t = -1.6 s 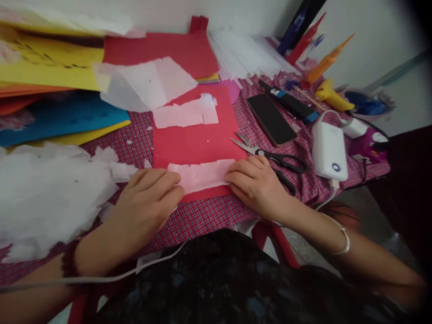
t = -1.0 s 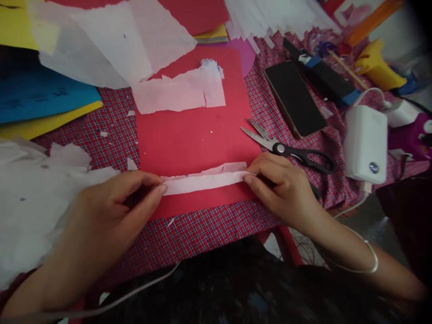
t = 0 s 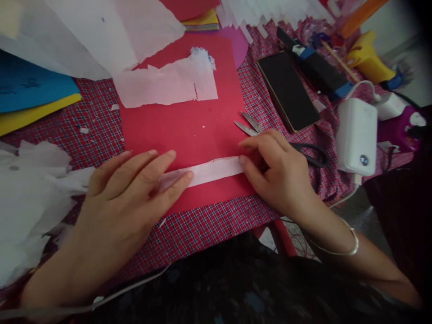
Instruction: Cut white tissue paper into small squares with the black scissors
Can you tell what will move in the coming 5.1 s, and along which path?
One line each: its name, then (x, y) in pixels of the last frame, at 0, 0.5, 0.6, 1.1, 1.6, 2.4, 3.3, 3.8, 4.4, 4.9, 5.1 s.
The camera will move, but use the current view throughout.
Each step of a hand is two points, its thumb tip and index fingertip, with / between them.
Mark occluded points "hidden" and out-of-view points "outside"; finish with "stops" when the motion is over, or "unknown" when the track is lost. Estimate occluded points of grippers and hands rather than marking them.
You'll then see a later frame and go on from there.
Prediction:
black scissors: (292, 148) (292, 148) (292, 148) (292, 148) (292, 148) (282, 151) (298, 269) (276, 260) (272, 255) (271, 266) (268, 264)
long white tissue strip: (203, 172) (191, 177) (187, 177) (192, 181) (179, 165) (236, 255) (104, 259) (137, 245) (159, 256) (174, 241) (181, 239)
left hand: (156, 195)/(186, 177) (140, 209)/(173, 187) (127, 219)/(162, 194) (154, 201)/(157, 196) (75, 152)/(93, 130) (258, 264)/(254, 264) (176, 256)/(128, 233) (164, 244)/(122, 204) (201, 278)/(160, 197) (215, 273)/(181, 184) (216, 268)/(185, 184)
right hand: (242, 160)/(234, 152) (213, 234)/(211, 174) (218, 232)/(216, 174) (229, 208)/(218, 177) (202, 185)/(209, 195) (295, 197)/(284, 171) outside/(275, 277) outside/(257, 272) outside/(257, 270) outside/(262, 303) outside/(268, 308)

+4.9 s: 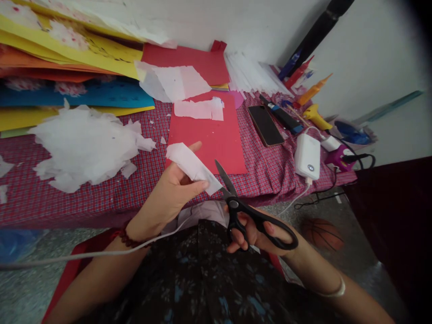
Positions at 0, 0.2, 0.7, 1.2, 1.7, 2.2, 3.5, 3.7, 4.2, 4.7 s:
black scissors: (243, 210) (241, 209) (238, 214) (239, 212) (240, 211) (243, 213) (240, 217) (240, 218) (240, 215) (235, 213)
long white tissue strip: (193, 167) (196, 170) (192, 163) (184, 161) (203, 174) (207, 181) (200, 190) (202, 191) (203, 189) (195, 187)
left hand: (211, 181)/(201, 145) (211, 182)/(202, 147) (199, 171)/(193, 152) (198, 176)/(187, 149) (209, 186)/(205, 160) (214, 191)/(209, 158) (188, 165)/(184, 146) (192, 165)/(184, 149) (192, 176)/(189, 173) (184, 166)/(184, 165)
right hand: (269, 225)/(233, 215) (266, 223)/(236, 219) (263, 232)/(224, 220) (266, 226)/(228, 224) (263, 219)/(227, 224) (262, 221)/(228, 228) (256, 230)/(228, 241) (259, 228)/(220, 236) (259, 225)/(225, 243) (253, 229)/(235, 248)

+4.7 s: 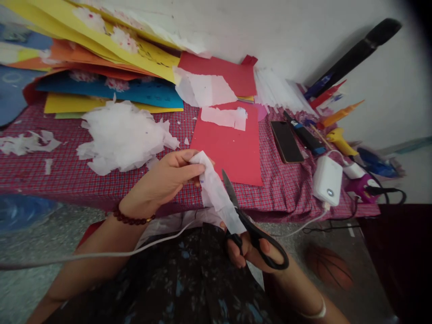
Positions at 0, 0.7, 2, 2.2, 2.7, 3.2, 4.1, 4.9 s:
black scissors: (247, 223) (249, 225) (215, 210) (191, 199) (252, 177) (271, 163) (279, 159) (263, 139)
long white tissue strip: (217, 191) (219, 195) (165, 108) (150, 108) (195, 101) (244, 98) (227, 72) (227, 72)
left hand: (210, 169)/(209, 168) (214, 187)/(222, 170) (181, 95)/(175, 96) (157, 80)/(147, 78) (219, 79)/(208, 66) (259, 82)/(258, 65) unknown
right hand: (269, 243)/(245, 258) (267, 241)/(235, 252) (233, 229)/(198, 212) (205, 216)/(169, 205) (256, 188)/(234, 175) (273, 170)/(256, 160) (285, 167)/(261, 158) (262, 156)/(268, 139)

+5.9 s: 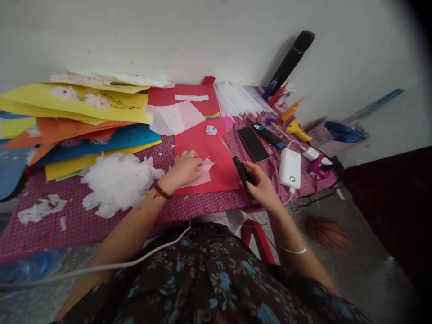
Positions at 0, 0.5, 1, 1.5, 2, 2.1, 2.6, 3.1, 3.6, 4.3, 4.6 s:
black scissors: (240, 168) (228, 194) (219, 192) (218, 187) (217, 186) (215, 183) (212, 183) (231, 161) stops
wide torn white tissue strip: (199, 174) (185, 165) (188, 169) (188, 178) (187, 177) (185, 177) (185, 177) (179, 171) (192, 172) (192, 178) (194, 178)
left hand: (199, 171)/(201, 168) (183, 163)/(182, 162) (189, 166)/(191, 159) (193, 171)/(194, 172) (190, 163)/(189, 170) (189, 162)/(187, 170) (190, 161)/(186, 171) (182, 161)/(176, 159) (188, 168)/(182, 164) (182, 191)/(185, 169) (187, 186)/(189, 190)
right hand: (239, 180)/(241, 163) (246, 208)/(224, 197) (233, 205)/(213, 197) (231, 197)/(213, 190) (226, 196)/(211, 186) (224, 196)/(209, 185) (215, 195)/(207, 185) (235, 174)/(232, 157) (219, 183)/(215, 167) (206, 181)/(198, 180) (208, 179)/(203, 181)

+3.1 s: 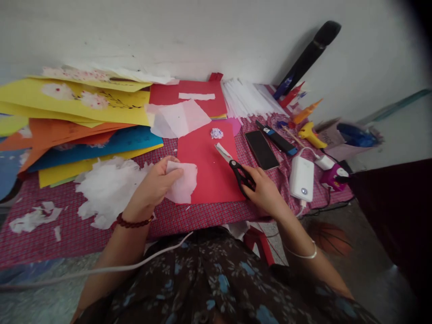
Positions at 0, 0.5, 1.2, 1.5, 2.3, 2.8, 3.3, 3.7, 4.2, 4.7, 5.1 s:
black scissors: (238, 169) (236, 167) (236, 167) (236, 167) (236, 167) (236, 167) (236, 167) (236, 167) (236, 170) (228, 180) (219, 185)
wide torn white tissue strip: (181, 182) (195, 183) (195, 187) (197, 187) (199, 186) (197, 187) (196, 188) (203, 193) (176, 157) (168, 159) (165, 155)
small white tissue rectangle: (223, 150) (224, 153) (224, 153) (224, 153) (224, 153) (224, 153) (224, 153) (224, 153) (224, 153) (217, 161) (212, 167)
left hand: (185, 172)/(178, 168) (191, 179)/(185, 173) (184, 201)/(188, 178) (190, 196)/(192, 200) (189, 188)/(181, 197) (179, 195)/(186, 180) (184, 200)/(186, 196) (197, 194)/(193, 198) (177, 152)/(174, 148) (176, 157)/(170, 154) (170, 152)/(165, 151)
right hand: (242, 184)/(239, 165) (225, 195)/(221, 177) (210, 190)/(201, 189) (212, 188)/(207, 190) (213, 185)/(215, 189) (215, 184)/(213, 185) (214, 181)/(212, 184) (216, 185)/(214, 186) (245, 181)/(238, 166) (230, 196)/(222, 175) (227, 194)/(215, 194)

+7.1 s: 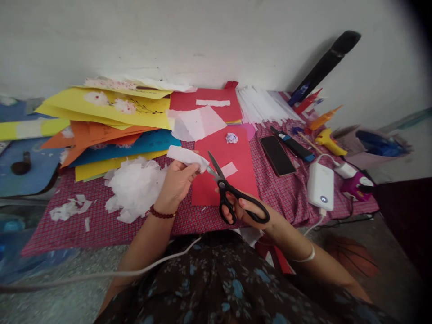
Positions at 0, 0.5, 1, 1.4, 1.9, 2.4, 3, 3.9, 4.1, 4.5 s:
black scissors: (229, 192) (229, 195) (230, 196) (232, 193) (229, 194) (229, 194) (229, 192) (229, 196) (229, 198) (190, 209)
wide torn white tissue strip: (188, 157) (190, 161) (190, 161) (195, 165) (197, 165) (201, 168) (204, 168) (201, 165) (184, 168) (146, 193)
left hand: (202, 164)/(198, 155) (194, 157)/(198, 157) (204, 171)/(205, 159) (207, 175)/(211, 160) (201, 161)/(207, 163) (205, 163)/(203, 170) (209, 167)/(206, 165) (207, 175)/(202, 167) (189, 176)/(185, 165) (156, 188)/(156, 190)
right hand: (240, 201)/(220, 197) (239, 204)/(220, 199) (241, 206)/(221, 201) (245, 201)/(223, 204) (240, 202)/(221, 203) (243, 200)/(221, 203) (242, 200)/(221, 203) (244, 204)/(219, 206) (244, 210)/(220, 208) (192, 224)/(187, 216)

